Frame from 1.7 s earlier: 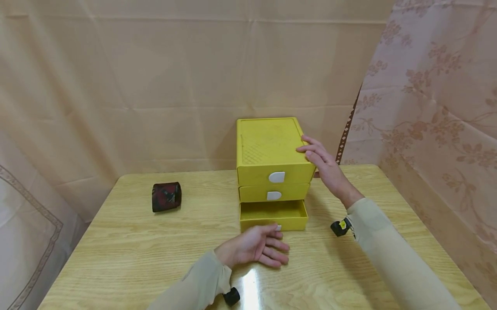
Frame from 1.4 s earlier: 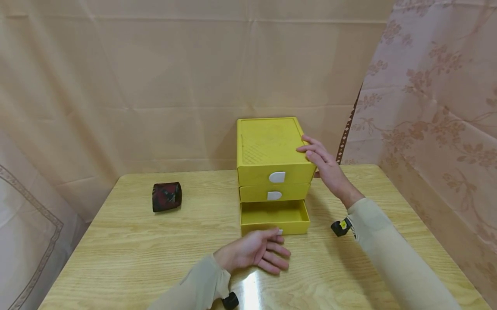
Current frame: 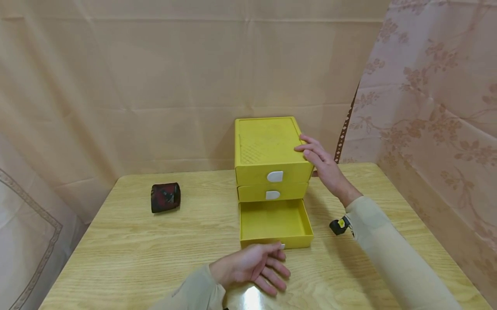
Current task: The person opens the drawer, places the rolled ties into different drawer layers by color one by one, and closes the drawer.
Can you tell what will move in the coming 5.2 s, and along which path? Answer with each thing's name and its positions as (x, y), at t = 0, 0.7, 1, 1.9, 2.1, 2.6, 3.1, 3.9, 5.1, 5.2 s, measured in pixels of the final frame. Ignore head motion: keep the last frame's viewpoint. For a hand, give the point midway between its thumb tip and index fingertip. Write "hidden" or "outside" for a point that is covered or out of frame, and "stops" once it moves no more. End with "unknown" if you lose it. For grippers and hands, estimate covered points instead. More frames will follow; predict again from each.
left hand: (284, 252) (284, 262) (284, 265) (284, 267) (284, 268) (284, 267) (285, 266) (286, 276) (242, 248) (237, 245)

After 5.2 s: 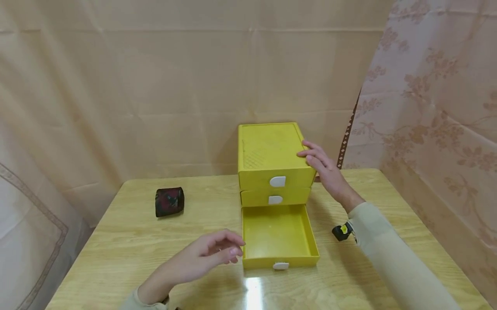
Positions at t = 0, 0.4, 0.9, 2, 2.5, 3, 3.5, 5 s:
left hand: (240, 248) (214, 228) (183, 197) (167, 186) (168, 189) (170, 192) (170, 195) (172, 199)

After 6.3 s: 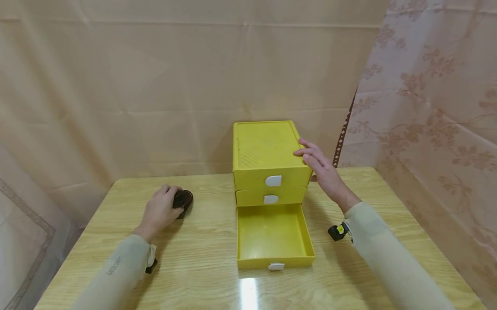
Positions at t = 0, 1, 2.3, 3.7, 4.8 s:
rolled dark red patterned tie: (180, 203) (208, 201) (240, 209) (265, 228) (273, 231)
left hand: (183, 200) (210, 196) (241, 203) (266, 216) (269, 222)

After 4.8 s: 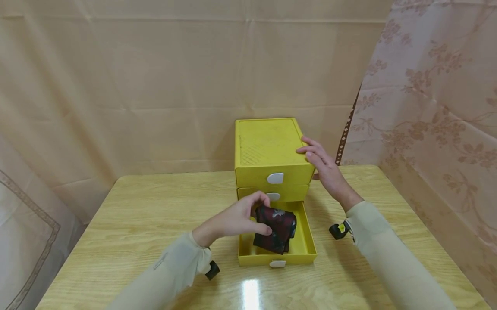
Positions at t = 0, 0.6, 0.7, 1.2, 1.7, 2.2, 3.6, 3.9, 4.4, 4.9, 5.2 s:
left hand: (270, 220) (275, 219) (279, 219) (281, 221) (278, 219) (276, 219) (271, 228) stops

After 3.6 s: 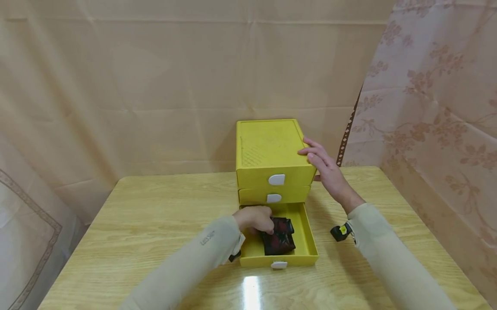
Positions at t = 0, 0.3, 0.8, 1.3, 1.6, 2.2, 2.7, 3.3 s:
left hand: (272, 230) (272, 229) (273, 230) (273, 229) (272, 229) (272, 229) (273, 228) (275, 220)

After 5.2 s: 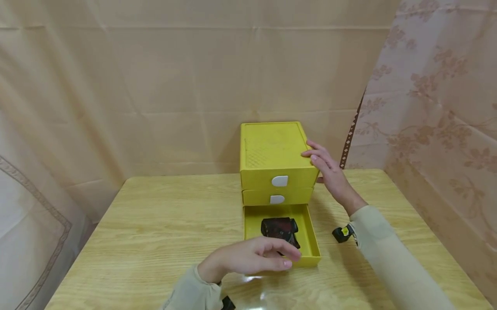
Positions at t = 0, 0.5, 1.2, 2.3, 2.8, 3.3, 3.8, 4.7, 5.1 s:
yellow plastic drawer with white handle: (280, 236) (280, 236) (280, 236) (280, 236) (280, 237) (280, 236) (281, 236) (280, 229) (279, 225)
left hand: (295, 261) (298, 272) (297, 272) (294, 280) (289, 274) (290, 274) (290, 272) (289, 253) (286, 244)

